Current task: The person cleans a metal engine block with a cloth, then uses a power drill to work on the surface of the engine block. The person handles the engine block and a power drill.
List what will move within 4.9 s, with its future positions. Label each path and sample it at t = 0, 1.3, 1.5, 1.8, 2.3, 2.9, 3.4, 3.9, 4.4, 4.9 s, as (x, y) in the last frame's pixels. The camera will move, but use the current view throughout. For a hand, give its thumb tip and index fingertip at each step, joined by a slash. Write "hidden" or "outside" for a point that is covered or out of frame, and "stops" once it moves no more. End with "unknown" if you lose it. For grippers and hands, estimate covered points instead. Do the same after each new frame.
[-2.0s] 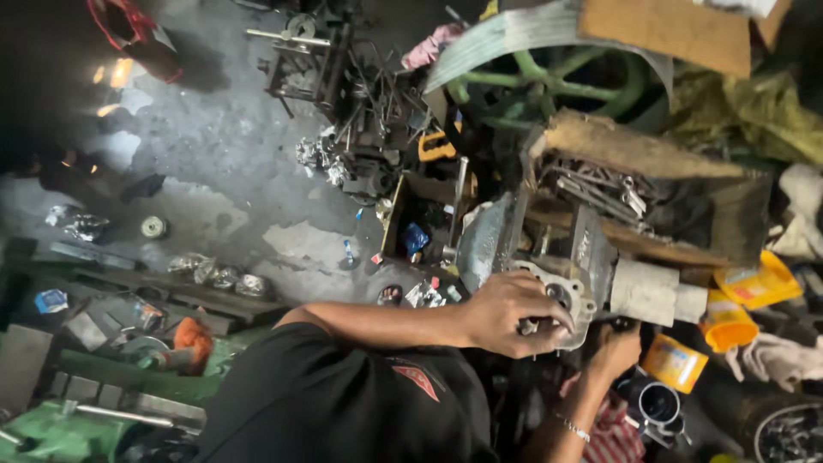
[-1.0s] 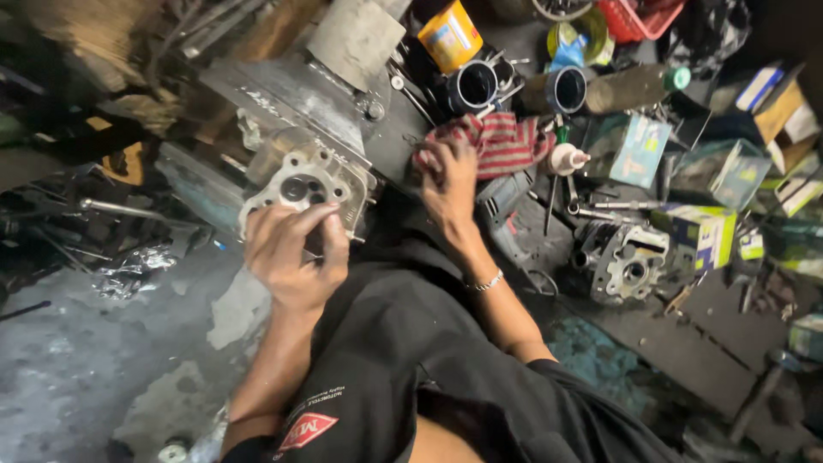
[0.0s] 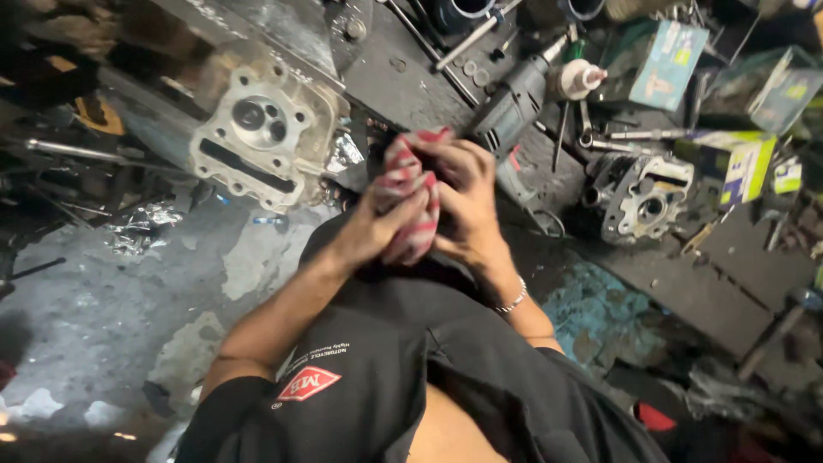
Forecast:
red striped cloth: (409, 199) (455, 45) (439, 26) (433, 21) (424, 30) (413, 44) (487, 62) (429, 72) stops
left hand: (420, 203)/(427, 188) (405, 104)/(432, 47) (428, 69)/(452, 18) (457, 53)/(444, 26) (455, 52)/(448, 30) (475, 67)/(477, 41) (475, 33)/(472, 22) (461, 108)/(458, 89) stops
right hand: (420, 229)/(429, 191) (486, 103)/(489, 74) (497, 94)/(481, 48) (479, 87)/(477, 44) (471, 52)/(490, 30) (526, 56)/(542, 34) (539, 70)/(552, 66) (494, 41)/(508, 33) (497, 39)/(508, 32) (492, 44)/(504, 39)

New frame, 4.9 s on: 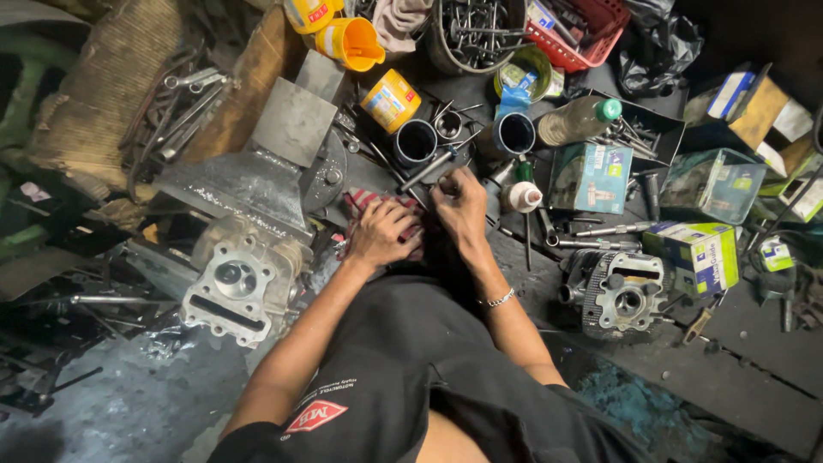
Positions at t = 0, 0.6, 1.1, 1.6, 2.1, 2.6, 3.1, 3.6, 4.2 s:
red striped cloth: (383, 219) (382, 214) (385, 209) (387, 207) (383, 205) (395, 210) (395, 210) (399, 225) (398, 316)
metal engine valve: hidden hidden hidden outside (464, 47) (413, 203) (379, 272) (352, 325) hidden
left hand: (418, 234)/(416, 222) (419, 230)/(416, 216) (419, 217)/(413, 205) (414, 210)/(408, 200) (415, 213)/(422, 200) (406, 235)/(384, 206) (363, 287)/(362, 287) (357, 338)/(341, 346) (380, 365)/(378, 361)
right hand: (436, 189)/(445, 184) (422, 187)/(432, 180) (456, 25)/outside outside (470, 50)/(466, 33) (441, 173)/(443, 171) (393, 253)/(392, 260) (421, 232)/(425, 221) (358, 349)/(388, 333)

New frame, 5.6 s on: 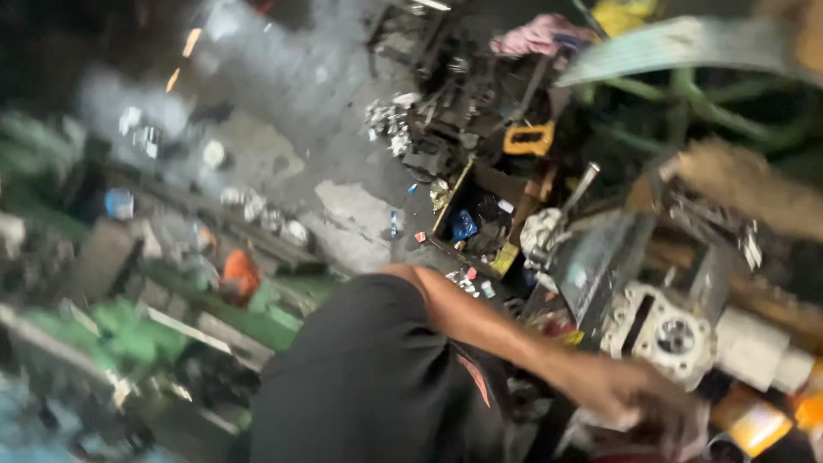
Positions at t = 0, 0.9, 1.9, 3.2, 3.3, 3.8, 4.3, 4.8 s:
red striped cloth: (649, 431) outside outside stops
left hand: (643, 426)/(692, 424) (608, 309)/(595, 298) (641, 359)/(634, 361) (645, 359)/(629, 358) (647, 357)/(628, 354) outside outside outside
right hand: (689, 418)/(741, 430) (603, 444)/(610, 447) outside (700, 458)/outside outside outside outside outside

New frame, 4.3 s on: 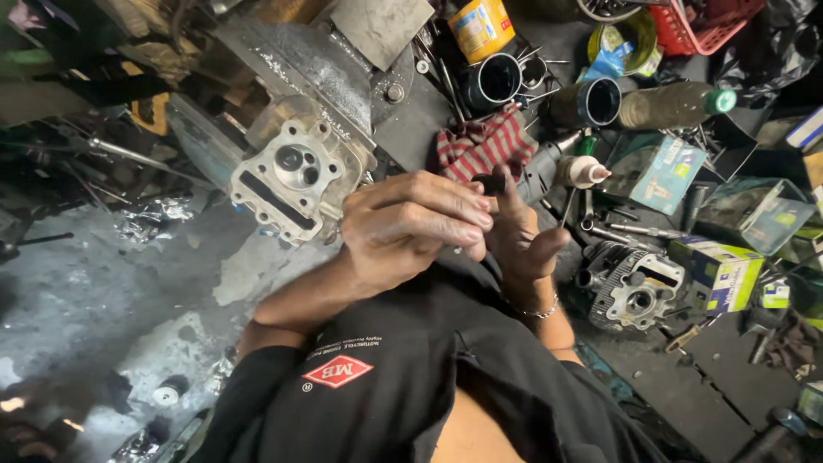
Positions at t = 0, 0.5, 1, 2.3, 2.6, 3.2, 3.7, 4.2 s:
metal engine valve: (476, 206) (488, 192) (493, 199) (488, 207) (487, 218) (492, 209) (490, 211) (497, 215)
left hand: (471, 222)/(470, 226) (486, 208)/(473, 211) (483, 215)/(462, 214) (461, 212)/(458, 223) (469, 228)/(464, 229) (476, 225)/(461, 212) (486, 215)/(488, 219) (498, 230)/(490, 224)
right hand: (572, 239)/(501, 171) (539, 252)/(511, 163) (467, 222)/(498, 181) (516, 137)/(527, 87) (507, 110)/(496, 78) (591, 190)/(520, 123) (551, 252)/(517, 165) (468, 234)/(534, 158)

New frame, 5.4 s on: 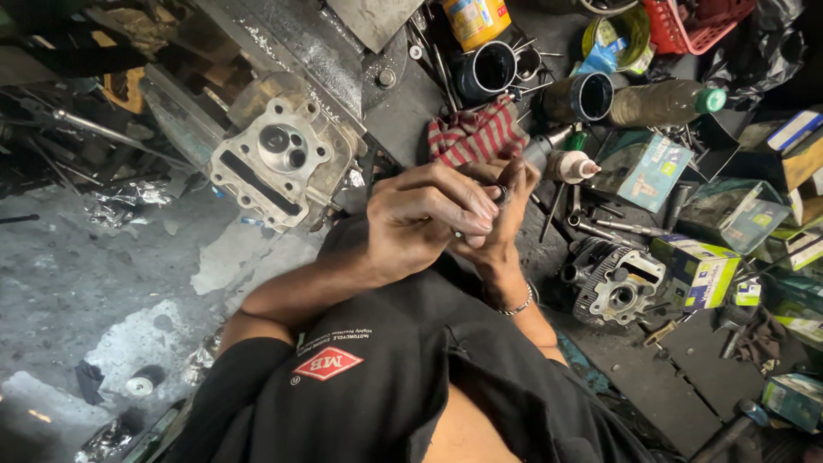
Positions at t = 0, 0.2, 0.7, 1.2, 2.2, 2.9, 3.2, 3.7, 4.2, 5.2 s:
metal engine valve: (486, 202) (480, 189) (471, 175) (413, 234) (246, 137) (257, 145) stops
left hand: (475, 214)/(474, 221) (472, 212)/(464, 217) (462, 215)/(450, 216) (341, 297)/(359, 306) (188, 163)/(192, 184) (191, 164)/(196, 189) (211, 177)/(217, 191) (219, 169)/(226, 183) (278, 207)/(245, 167) (279, 242)/(274, 167)
right hand: (445, 208)/(491, 163) (436, 213)/(469, 175) (480, 224)/(493, 200) (397, 220)/(418, 192) (267, 165)/(221, 134) (383, 165)/(361, 131) (438, 126)/(450, 108) (453, 101)/(463, 101) (348, 186)/(345, 175) (340, 179)/(336, 170)

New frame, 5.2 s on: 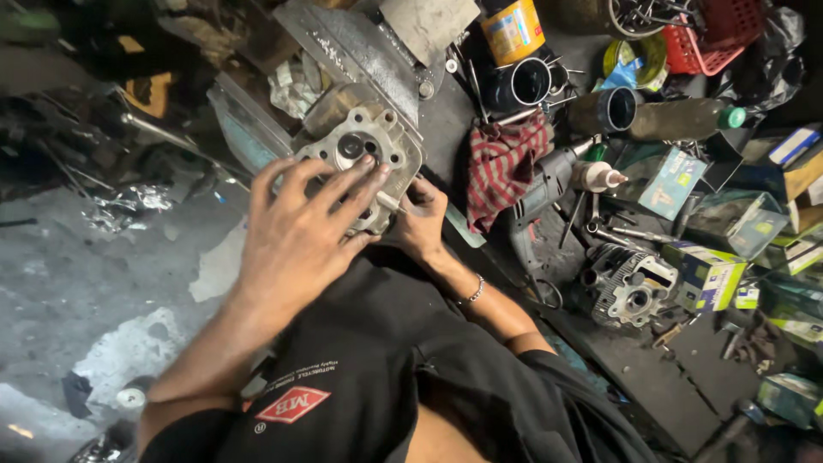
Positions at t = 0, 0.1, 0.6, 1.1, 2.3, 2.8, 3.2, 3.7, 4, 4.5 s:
plastic bottle with green cap: (685, 120) (685, 120) (685, 120) (685, 120) hidden (690, 139) (630, 146) (508, 161) (570, 106) (638, 137)
left hand: (370, 240)/(379, 170) (370, 242)/(379, 170) (373, 243)/(376, 165) (376, 237)/(372, 182) (401, 235)/(393, 215) (383, 177)/(392, 172) (395, 195)/(399, 180) (392, 193)/(397, 179) (395, 197)/(397, 176) (403, 198)/(403, 179)
right hand: (392, 184)/(388, 175) (396, 185)/(392, 174) (398, 196)/(390, 170) (393, 189)/(381, 175) (532, 164)/(535, 156) (655, 128)/(734, 115) unknown

